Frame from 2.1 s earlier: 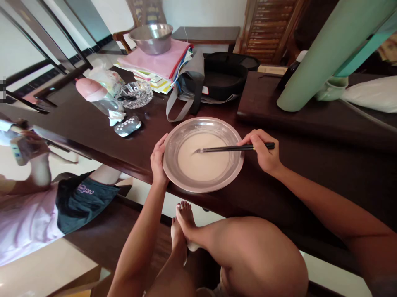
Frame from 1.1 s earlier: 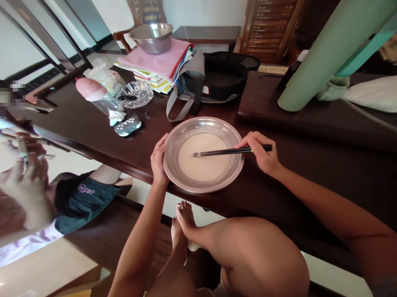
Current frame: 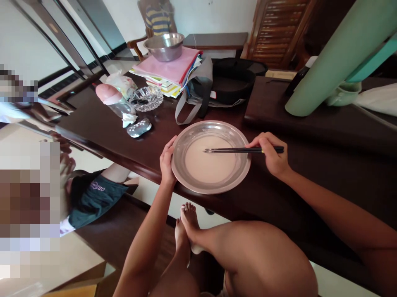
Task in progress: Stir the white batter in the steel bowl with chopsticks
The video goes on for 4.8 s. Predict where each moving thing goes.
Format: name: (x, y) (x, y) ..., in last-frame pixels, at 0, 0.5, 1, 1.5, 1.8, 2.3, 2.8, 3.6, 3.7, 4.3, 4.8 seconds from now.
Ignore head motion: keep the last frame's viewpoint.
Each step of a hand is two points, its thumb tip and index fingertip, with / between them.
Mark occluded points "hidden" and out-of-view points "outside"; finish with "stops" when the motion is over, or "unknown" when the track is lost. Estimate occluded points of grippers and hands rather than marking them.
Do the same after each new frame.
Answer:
pair of black chopsticks: (244, 150) (244, 156) (247, 149) (249, 156) (251, 154) (244, 151) (249, 156) (243, 153) (250, 151) (246, 151) (247, 156)
right hand: (261, 139)/(251, 149) (262, 137)/(252, 148) (264, 135)/(254, 146) (266, 135)/(257, 147) (269, 134)/(258, 148) (259, 138)/(250, 147) (264, 137)/(255, 150) (260, 140)/(249, 151) (265, 136)/(255, 149) (262, 138)/(252, 149) (264, 139)/(255, 147)

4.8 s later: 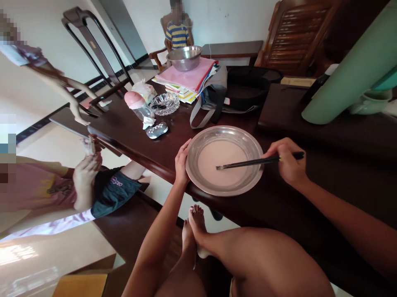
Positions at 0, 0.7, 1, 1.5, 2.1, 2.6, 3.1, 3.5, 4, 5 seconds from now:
pair of black chopsticks: (261, 161) (262, 161) (262, 160) (256, 155) (255, 162) (263, 158) (252, 161) (256, 157) (262, 160) (262, 161)

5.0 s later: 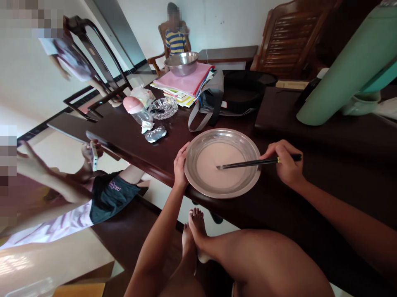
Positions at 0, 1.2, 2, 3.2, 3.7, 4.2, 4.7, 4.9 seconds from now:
pair of black chopsticks: (259, 163) (257, 158) (258, 163) (258, 158) (250, 163) (260, 156) (252, 165) (261, 160)
right hand: (275, 145)/(265, 156) (272, 147)/(262, 157) (273, 146)/(264, 157) (273, 146)/(263, 156) (268, 148)/(258, 159) (276, 143)/(266, 154) (270, 147)/(261, 158) (277, 143)/(267, 154)

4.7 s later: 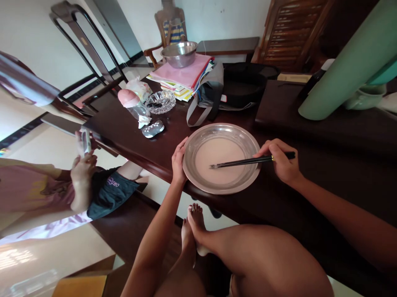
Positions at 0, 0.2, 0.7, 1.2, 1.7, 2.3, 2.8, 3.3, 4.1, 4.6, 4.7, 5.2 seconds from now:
pair of black chopsticks: (252, 161) (262, 156) (253, 157) (260, 157) (255, 152) (252, 158) (262, 151) (262, 152) (255, 149) (267, 147) (260, 153) (255, 150)
right hand: (272, 143)/(261, 154) (279, 138)/(267, 150) (271, 142)/(262, 152) (276, 138)/(267, 151) (274, 139)/(264, 150) (271, 141)/(262, 151) (281, 135)/(271, 143) (280, 136)/(278, 137) (275, 129)/(270, 138) (300, 130)/(286, 138) (277, 137)/(280, 140) (271, 139)/(271, 147)

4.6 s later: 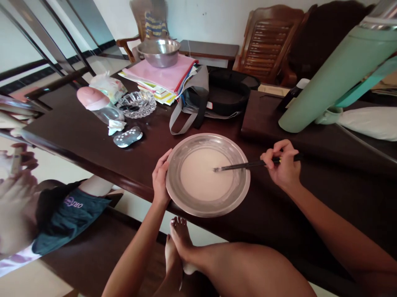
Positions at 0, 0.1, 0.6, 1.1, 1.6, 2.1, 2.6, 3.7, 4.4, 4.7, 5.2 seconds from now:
pair of black chopsticks: (257, 163) (250, 170) (245, 165) (255, 164) (247, 172) (249, 165) (253, 169) (243, 170) (243, 169) (245, 170) (251, 176)
left hand: (168, 161)/(172, 151) (168, 162)/(172, 151) (168, 161)/(171, 151) (166, 163)/(169, 154) (164, 172)/(174, 162) (168, 180)/(174, 171) (175, 174)/(176, 164) (165, 174)/(172, 164) stops
right hand: (289, 150)/(274, 154) (267, 156)/(268, 157) (261, 156)/(260, 163) (273, 151)/(265, 160) (266, 155)/(258, 163) (267, 158)/(256, 164) (275, 155)/(263, 163) (256, 163)/(250, 169) (260, 161)/(251, 167) (259, 161)/(250, 168) (266, 160)/(256, 170)

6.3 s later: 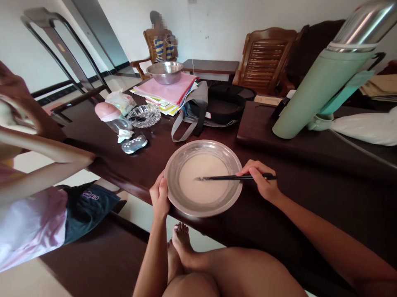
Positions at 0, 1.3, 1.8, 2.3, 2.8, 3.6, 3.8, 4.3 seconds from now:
pair of black chopsticks: (237, 177) (239, 180) (245, 171) (240, 178) (244, 171) (243, 177) (242, 171) (240, 178)
right hand: (250, 168)/(242, 174) (252, 166)/(246, 174) (258, 162)/(250, 171) (254, 165)/(246, 174) (257, 162)/(247, 170) (255, 163)/(247, 172) (254, 162)/(247, 170) (253, 165)/(246, 173)

